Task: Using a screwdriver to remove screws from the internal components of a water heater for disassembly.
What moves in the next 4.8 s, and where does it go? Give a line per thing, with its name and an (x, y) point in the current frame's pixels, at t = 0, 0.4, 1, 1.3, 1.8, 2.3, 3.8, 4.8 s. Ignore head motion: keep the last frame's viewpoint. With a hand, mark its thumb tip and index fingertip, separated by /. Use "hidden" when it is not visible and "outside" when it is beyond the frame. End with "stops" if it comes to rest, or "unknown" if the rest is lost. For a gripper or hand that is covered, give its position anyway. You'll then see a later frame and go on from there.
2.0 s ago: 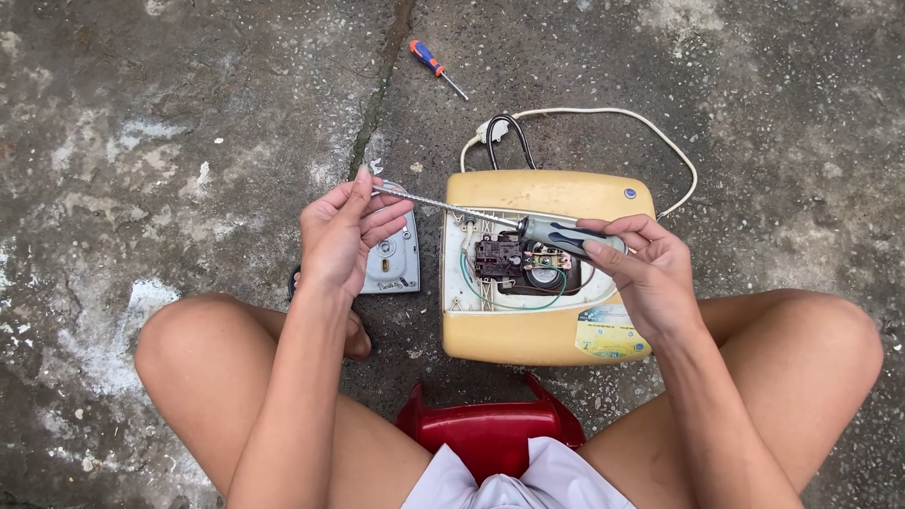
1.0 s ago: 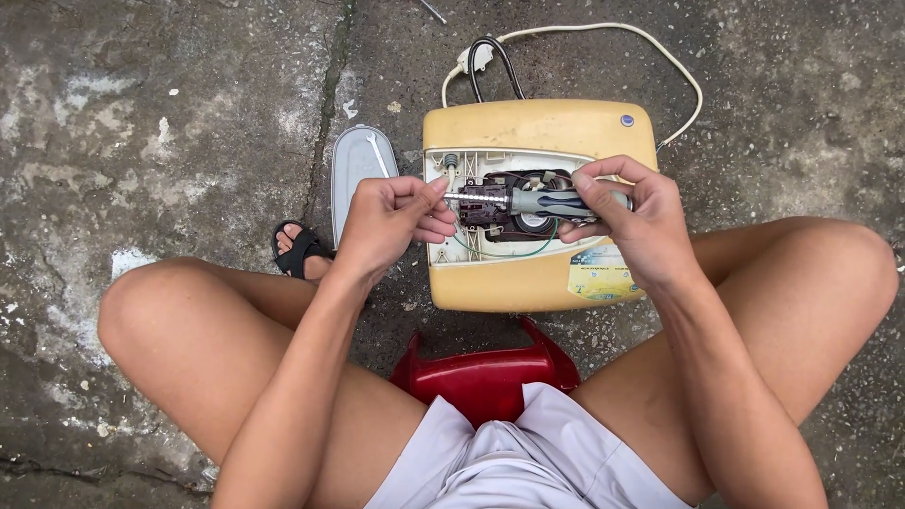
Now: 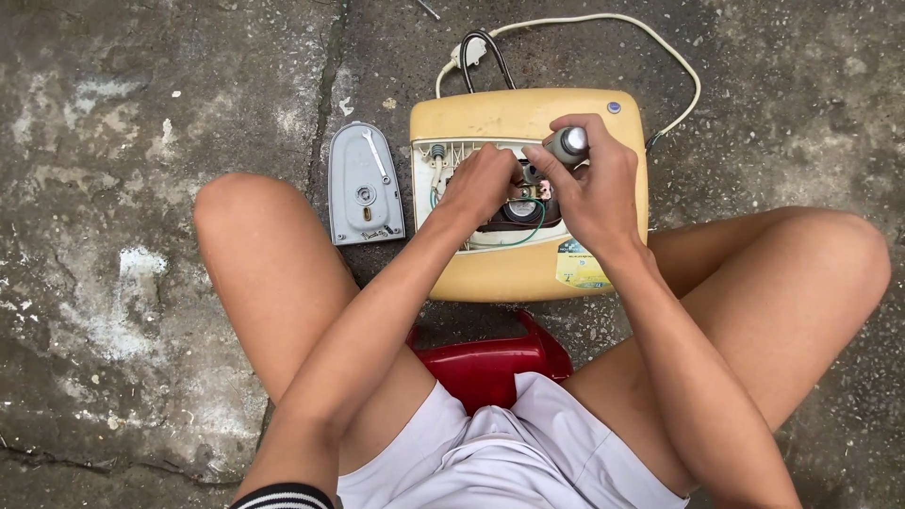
large screwdriver with gray and black handle: (542, 163) (534, 159) (536, 166) (526, 166) (523, 173) (522, 169) (534, 167) (527, 182)
left hand: (511, 195)/(516, 195) (507, 193)/(514, 189) (501, 193)/(505, 200) (474, 178)/(503, 165) (492, 187)/(513, 147) (497, 179)/(513, 192) (531, 204)/(533, 189) (514, 202)/(538, 198)
right hand: (535, 148)/(559, 133) (520, 145)/(545, 130) (523, 155)/(554, 163) (515, 174)/(555, 185) (545, 184)/(530, 153) (478, 177)/(529, 140) (526, 172)/(559, 169) (526, 180)/(556, 188)

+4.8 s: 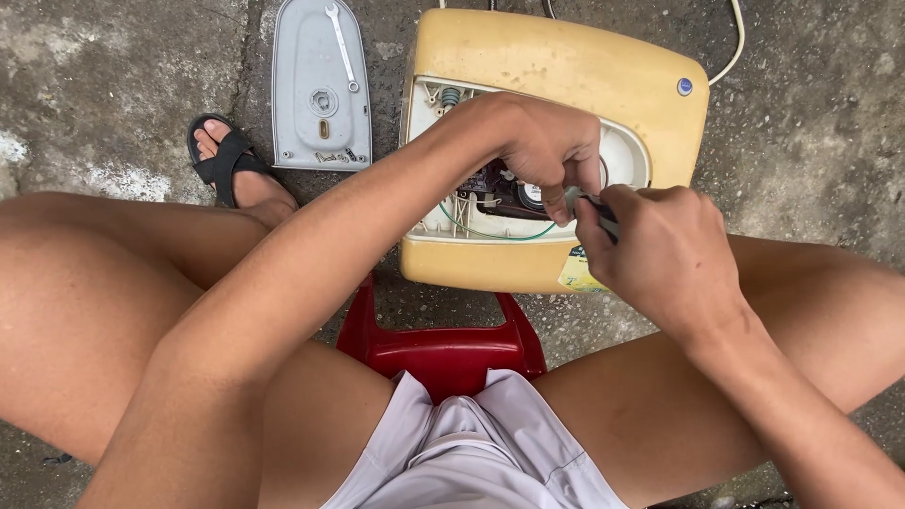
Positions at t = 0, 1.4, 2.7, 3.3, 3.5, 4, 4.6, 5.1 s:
left hand: (562, 224)/(591, 223) (550, 180)/(566, 193) (546, 184)/(570, 164) (553, 181)/(562, 177) (551, 181)/(563, 177) (554, 184)/(564, 180) (565, 173)/(555, 183) (541, 178)/(568, 166)
right hand: (588, 204)/(622, 223) (585, 198)/(595, 176) (577, 194)/(570, 217) (580, 207)/(607, 237) (581, 208)/(601, 234) (582, 206)/(613, 230) (633, 216)/(625, 209) (581, 185)/(566, 169)

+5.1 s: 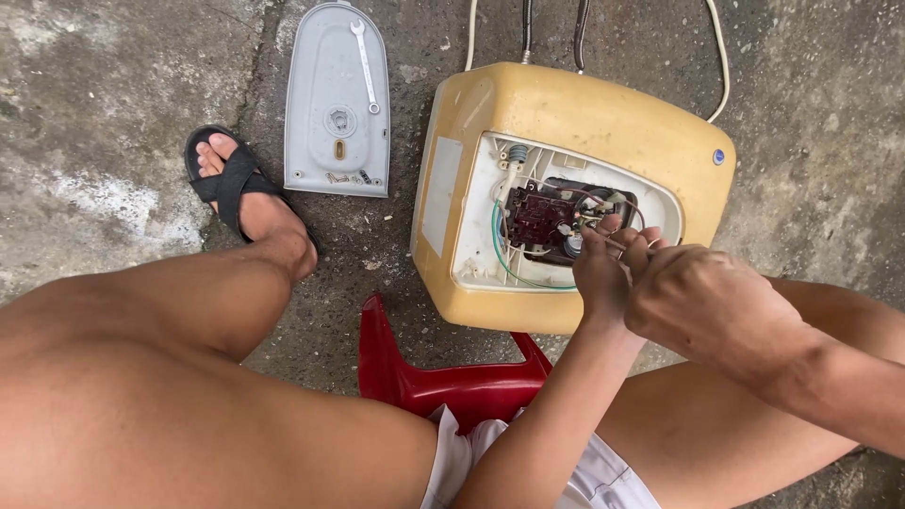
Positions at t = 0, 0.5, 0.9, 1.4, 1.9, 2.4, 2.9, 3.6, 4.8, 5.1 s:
large screwdriver with gray and black handle: (632, 256) (638, 237) (638, 243) (640, 245) (640, 255) (638, 254) (633, 252) (633, 240) (665, 272) (676, 265)
left hand: (584, 226)/(615, 218) (612, 217)/(626, 221) (611, 221)/(630, 232) (609, 218)/(630, 230) (613, 223)/(627, 238) (608, 227)/(625, 234) (598, 228)/(619, 226) (607, 225)/(609, 215) (651, 294)/(677, 263) (660, 279)/(672, 243)
right hand: (652, 252)/(633, 233) (628, 247)/(680, 210) (652, 255)/(689, 277) (661, 258)/(697, 266) (649, 260)/(697, 282) (651, 276)/(697, 274) (681, 269)/(667, 258) (672, 235)/(714, 232) (664, 292)/(669, 282) (650, 312)/(695, 254)

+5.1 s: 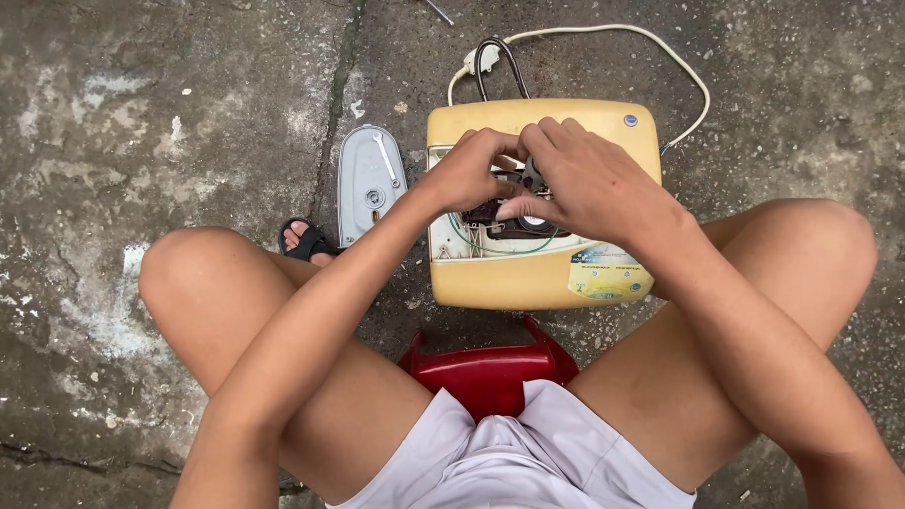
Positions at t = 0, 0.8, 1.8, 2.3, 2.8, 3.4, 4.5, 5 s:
large screwdriver with gray and black handle: (530, 177) (543, 175) (541, 175) (547, 174) (556, 170) (550, 167) (547, 168) (541, 178)
left hand: (538, 197)/(538, 170) (537, 201)/(540, 173) (554, 209)/(539, 162) (540, 203)/(552, 155) (559, 206)/(540, 162) (568, 204)/(540, 160) (558, 209)/(548, 149) (546, 209)/(540, 167)
right hand: (504, 205)/(531, 161) (552, 179)/(526, 135) (540, 166)/(563, 147) (549, 180)/(538, 150) (559, 176)/(560, 144) (544, 181)/(574, 149) (542, 174)/(549, 135) (545, 188)/(540, 123)

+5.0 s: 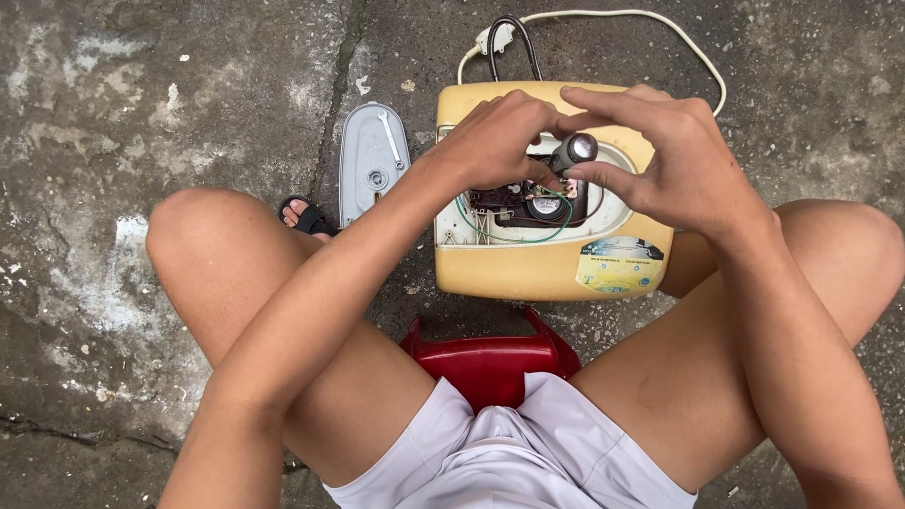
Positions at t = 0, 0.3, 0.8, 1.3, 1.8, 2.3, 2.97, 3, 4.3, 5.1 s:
left hand: (562, 194)/(558, 149) (575, 200)/(554, 144) (564, 197)/(581, 140) (571, 205)/(568, 142) (553, 196)/(559, 153) (559, 195)/(579, 144) (582, 198)/(586, 116) (578, 194)/(586, 126) (586, 190)/(573, 147) (566, 185)/(569, 140)
right hand: (567, 170)/(567, 100) (565, 163)/(598, 134) (581, 156)/(567, 125) (568, 168)/(578, 136) (559, 179)/(564, 128) (589, 155)/(572, 111) (572, 152)/(578, 91) (578, 152)/(576, 91) (576, 148)/(605, 139) (571, 165)/(590, 134)

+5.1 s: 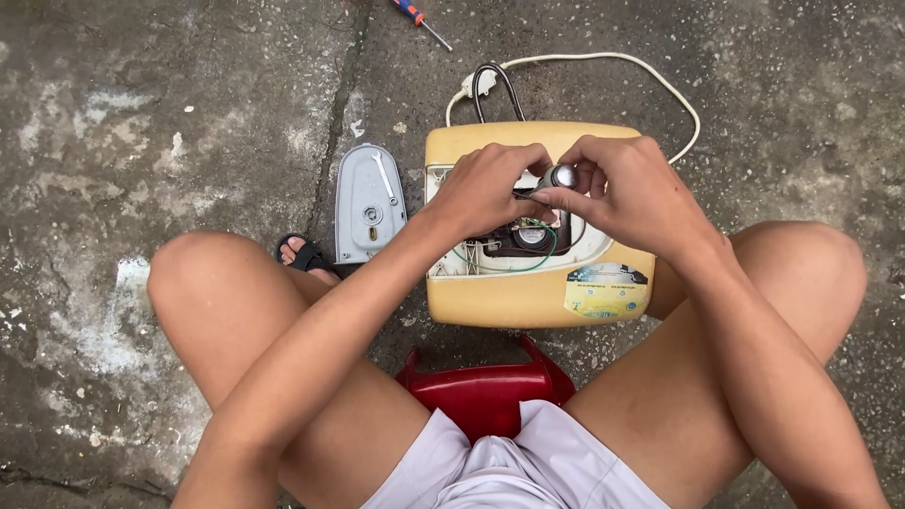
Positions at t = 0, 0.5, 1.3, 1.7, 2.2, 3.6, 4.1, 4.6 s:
right hand: (547, 198)/(563, 169) (545, 189)/(560, 157) (544, 188)/(544, 158) (542, 203)/(549, 162) (547, 201)/(553, 156) (545, 197)/(549, 151) (558, 209)/(529, 175) (554, 198)/(554, 165)

